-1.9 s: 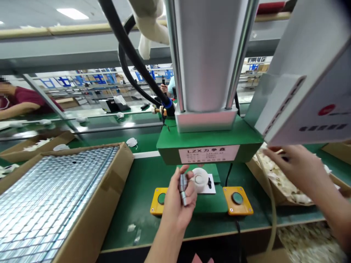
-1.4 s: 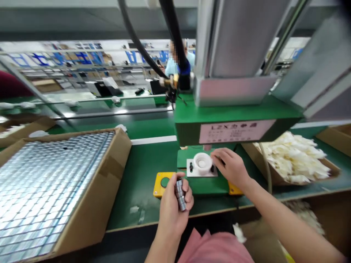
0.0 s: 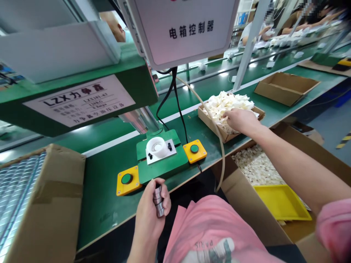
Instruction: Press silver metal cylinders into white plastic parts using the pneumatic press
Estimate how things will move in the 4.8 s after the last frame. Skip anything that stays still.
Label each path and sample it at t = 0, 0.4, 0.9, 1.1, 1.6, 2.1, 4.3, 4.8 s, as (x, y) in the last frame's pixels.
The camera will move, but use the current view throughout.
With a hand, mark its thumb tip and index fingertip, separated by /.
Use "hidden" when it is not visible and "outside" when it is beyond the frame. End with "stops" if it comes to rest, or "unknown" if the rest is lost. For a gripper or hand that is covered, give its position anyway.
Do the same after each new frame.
stack of silver metal cylinders: (159, 201) (156, 201) (168, 196) (162, 200) (137, 199) (130, 194) (142, 152) hidden
white plastic impeller: hidden (227, 112) (167, 180) (163, 179) (154, 147) (155, 150) hidden hidden
left hand: (157, 180)/(163, 182) (156, 182)/(160, 184) (166, 177)/(175, 188) (155, 177)/(170, 185) (132, 178)/(142, 177) (122, 176)/(135, 174) (144, 133)/(142, 142) (141, 147)/(141, 158)
right hand: (230, 119)/(224, 118) (230, 114)/(226, 112) (174, 177)/(165, 177) (173, 185)/(158, 181) (158, 148)/(153, 144) (163, 151)/(156, 147) (220, 95)/(222, 94) (157, 139)/(161, 143)

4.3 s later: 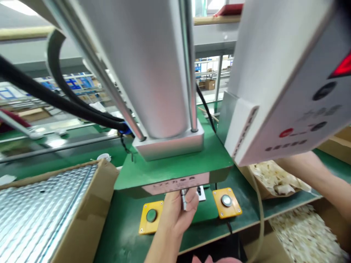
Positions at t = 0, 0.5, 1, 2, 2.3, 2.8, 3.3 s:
left hand: (188, 178)/(184, 186) (180, 189)/(179, 202) (186, 193)/(188, 193) (183, 197)/(189, 194) (186, 198)/(191, 192) (151, 227)/(152, 218) (148, 229)/(152, 224)
right hand: (265, 146)/(264, 142) (194, 181)/(196, 186) (200, 188)/(201, 187) (196, 191)/(194, 191) (197, 192)/(196, 191) (235, 211)/(226, 200) (237, 212)/(228, 203)

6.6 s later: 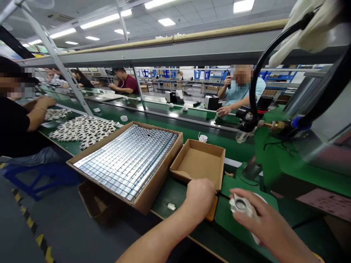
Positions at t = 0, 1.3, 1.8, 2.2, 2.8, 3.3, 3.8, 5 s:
white plastic impeller: hidden hidden hidden (256, 202) (254, 204) (253, 209) (253, 209) hidden
left hand: (210, 189)/(209, 193) (271, 203)/(262, 213) (278, 197)/(272, 209) (247, 200)/(248, 207) (215, 198)/(218, 198) (205, 204)/(205, 198) (208, 202)/(207, 196) unknown
right hand: (235, 210)/(231, 192) outside outside (267, 212)/(261, 201) (261, 215)/(255, 203) outside/(312, 255) outside/(309, 250) outside

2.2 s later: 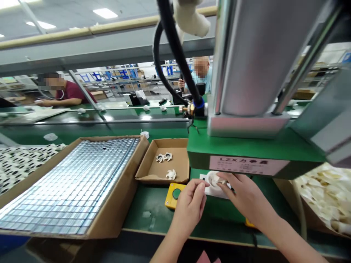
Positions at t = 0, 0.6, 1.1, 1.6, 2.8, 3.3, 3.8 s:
white plastic impeller: (216, 180) (215, 182) (215, 187) (215, 187) hidden hidden hidden
left hand: (204, 183)/(208, 188) (181, 191)/(185, 190) (176, 200)/(177, 195) (177, 198)/(177, 192) unknown
right hand: (223, 185)/(219, 177) (220, 190)/(215, 181) (259, 215)/(259, 203) (256, 216)/(255, 201) outside (340, 186)/(340, 185) (221, 179)/(219, 182)

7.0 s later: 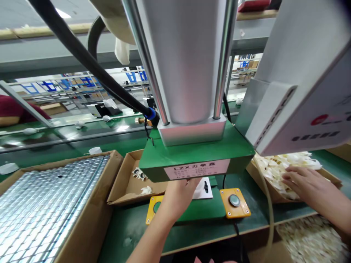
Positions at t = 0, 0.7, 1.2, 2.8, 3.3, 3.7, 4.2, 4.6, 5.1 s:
white plastic impeller: hidden hidden hidden hidden hidden hidden (203, 181) (197, 186) (198, 185)
left hand: (202, 173)/(198, 179) (162, 201)/(164, 200) (161, 212)/(163, 205) (182, 199)/(176, 184) (201, 169)/(201, 173) (199, 172)/(198, 175) (183, 196)/(185, 191) (188, 197)/(193, 182) (190, 199)/(192, 185)
right hand: (284, 180)/(287, 183) (197, 185)/(194, 184) (206, 184)/(199, 188) (223, 190)/(216, 188) (304, 183)/(302, 182) (300, 180)/(301, 177) (213, 176)/(213, 180) (203, 180)/(198, 180) (206, 182)/(204, 185)

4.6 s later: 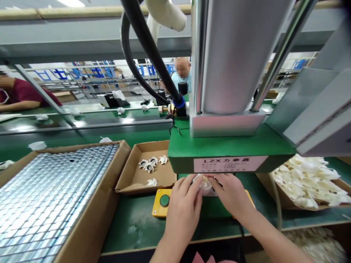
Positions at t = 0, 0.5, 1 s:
left hand: (197, 192)/(203, 178) (198, 194)/(201, 180) (164, 210)/(166, 200)
right hand: (212, 177)/(206, 177) (215, 180)/(212, 182) (253, 219)/(241, 204)

